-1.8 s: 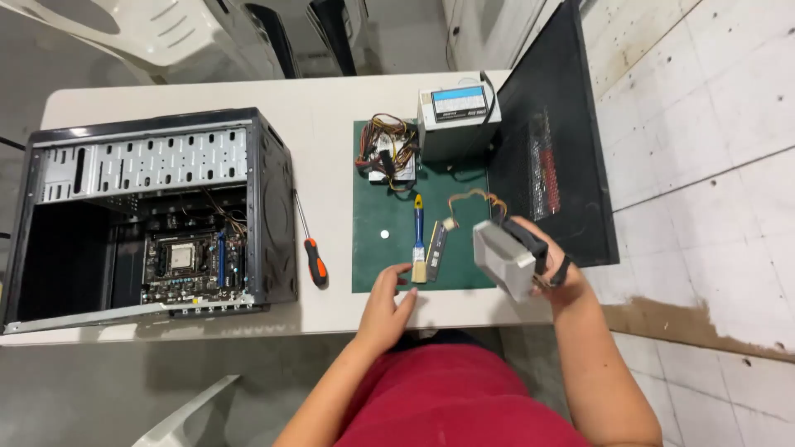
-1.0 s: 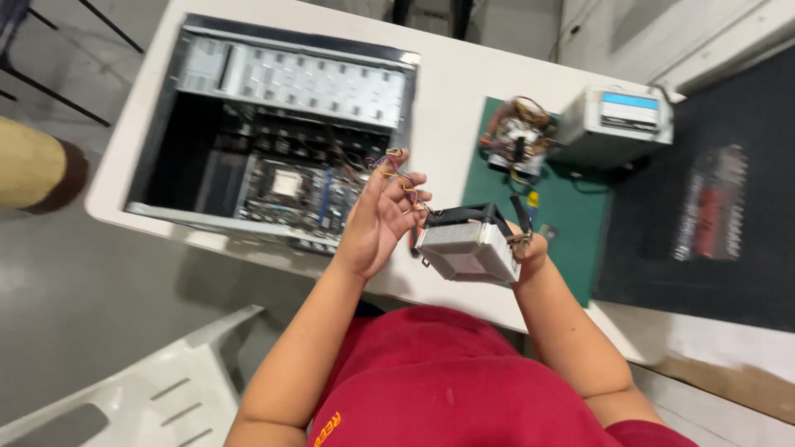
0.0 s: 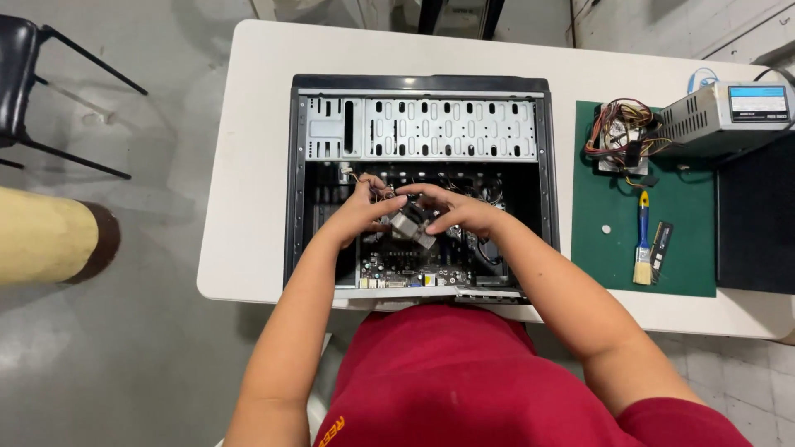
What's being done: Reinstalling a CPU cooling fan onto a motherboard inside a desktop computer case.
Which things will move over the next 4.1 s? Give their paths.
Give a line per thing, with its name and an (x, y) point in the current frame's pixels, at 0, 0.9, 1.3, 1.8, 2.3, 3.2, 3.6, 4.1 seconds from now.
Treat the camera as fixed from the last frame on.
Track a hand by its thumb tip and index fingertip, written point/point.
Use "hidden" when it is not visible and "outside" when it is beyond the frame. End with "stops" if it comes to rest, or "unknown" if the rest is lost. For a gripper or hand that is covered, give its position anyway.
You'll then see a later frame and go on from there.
left hand: (405, 198)/(383, 187) (393, 200)/(375, 198) (369, 225)/(361, 219) (374, 226)/(372, 227) (377, 225)/(371, 222) (381, 230)/(370, 230) stops
right hand: (430, 233)/(402, 190) (417, 243)/(406, 189) (417, 247)/(400, 200) (408, 249)/(393, 204) (407, 253)/(393, 203) (416, 251)/(395, 203) stops

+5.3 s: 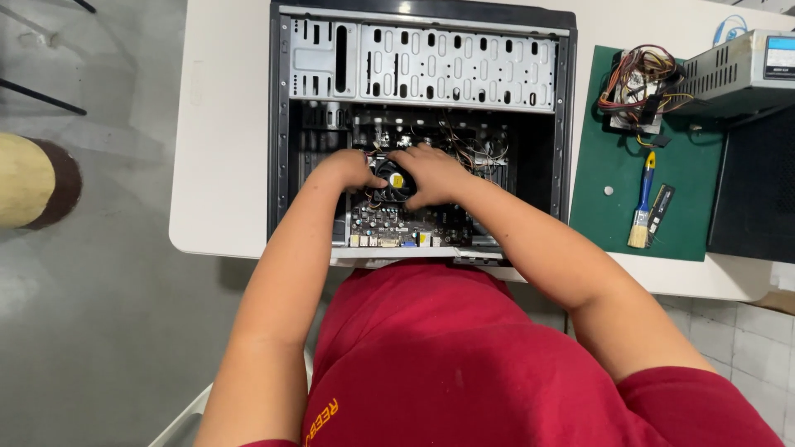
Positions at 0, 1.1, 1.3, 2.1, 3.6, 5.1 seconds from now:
right hand: (408, 206)/(390, 156) (407, 166)/(413, 161) (405, 176)/(413, 162) (409, 212)/(408, 160) (410, 208)/(408, 159) (411, 205)/(414, 163)

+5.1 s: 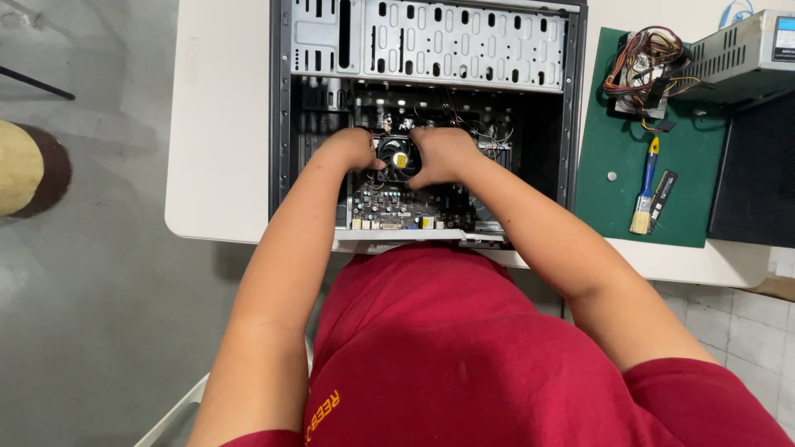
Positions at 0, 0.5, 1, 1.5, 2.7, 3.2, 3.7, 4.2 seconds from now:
right hand: (412, 187)/(415, 145) (409, 189)/(412, 138) (420, 171)/(432, 168) (425, 178)/(431, 165) (428, 171)/(428, 164) stops

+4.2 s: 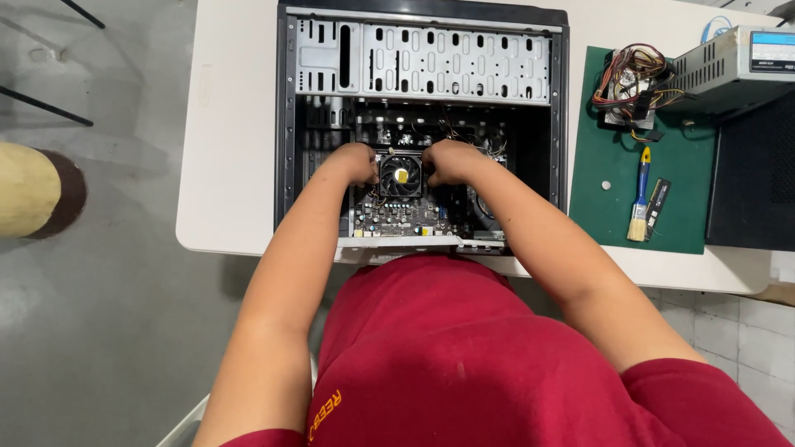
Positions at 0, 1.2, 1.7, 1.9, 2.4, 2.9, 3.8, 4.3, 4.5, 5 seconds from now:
right hand: (431, 182)/(428, 171) (433, 189)/(431, 183) (432, 189)/(431, 187) (432, 190)/(431, 189) (432, 190)/(433, 189) (431, 185)/(430, 185) stops

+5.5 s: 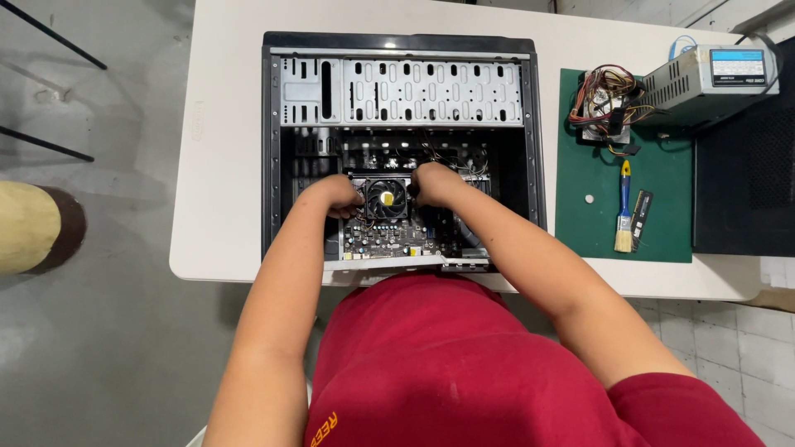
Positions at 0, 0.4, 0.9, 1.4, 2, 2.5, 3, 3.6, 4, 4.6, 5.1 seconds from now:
right hand: (420, 201)/(418, 191) (422, 206)/(419, 199) (422, 202)/(419, 196) (413, 202)/(415, 206) (414, 213)/(420, 205) (414, 213)/(421, 205) (413, 212)/(420, 204) (411, 210)/(419, 206) (414, 219)/(420, 207) (426, 220)/(422, 206) (419, 223)/(422, 206)

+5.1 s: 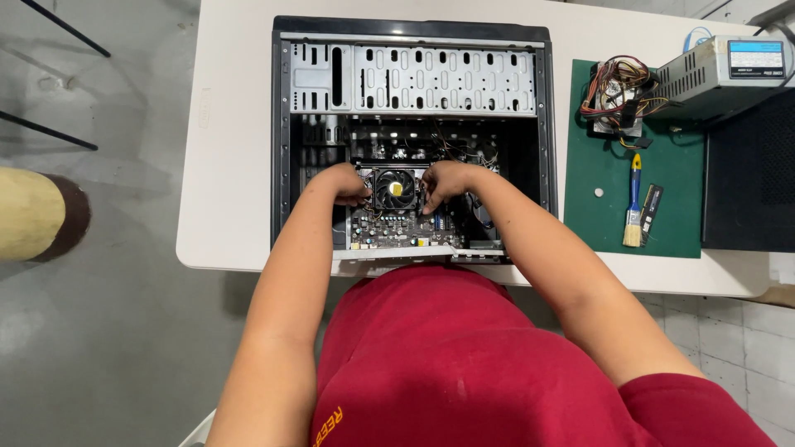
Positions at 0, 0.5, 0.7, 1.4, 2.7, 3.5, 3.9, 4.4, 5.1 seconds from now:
right hand: (425, 214)/(428, 198) (425, 216)/(427, 196) (434, 215)/(424, 185) (421, 211)/(424, 190) (415, 201)/(425, 189) (410, 196)/(424, 186) (414, 203)/(424, 185) (412, 195)/(423, 186) (416, 211)/(422, 187)

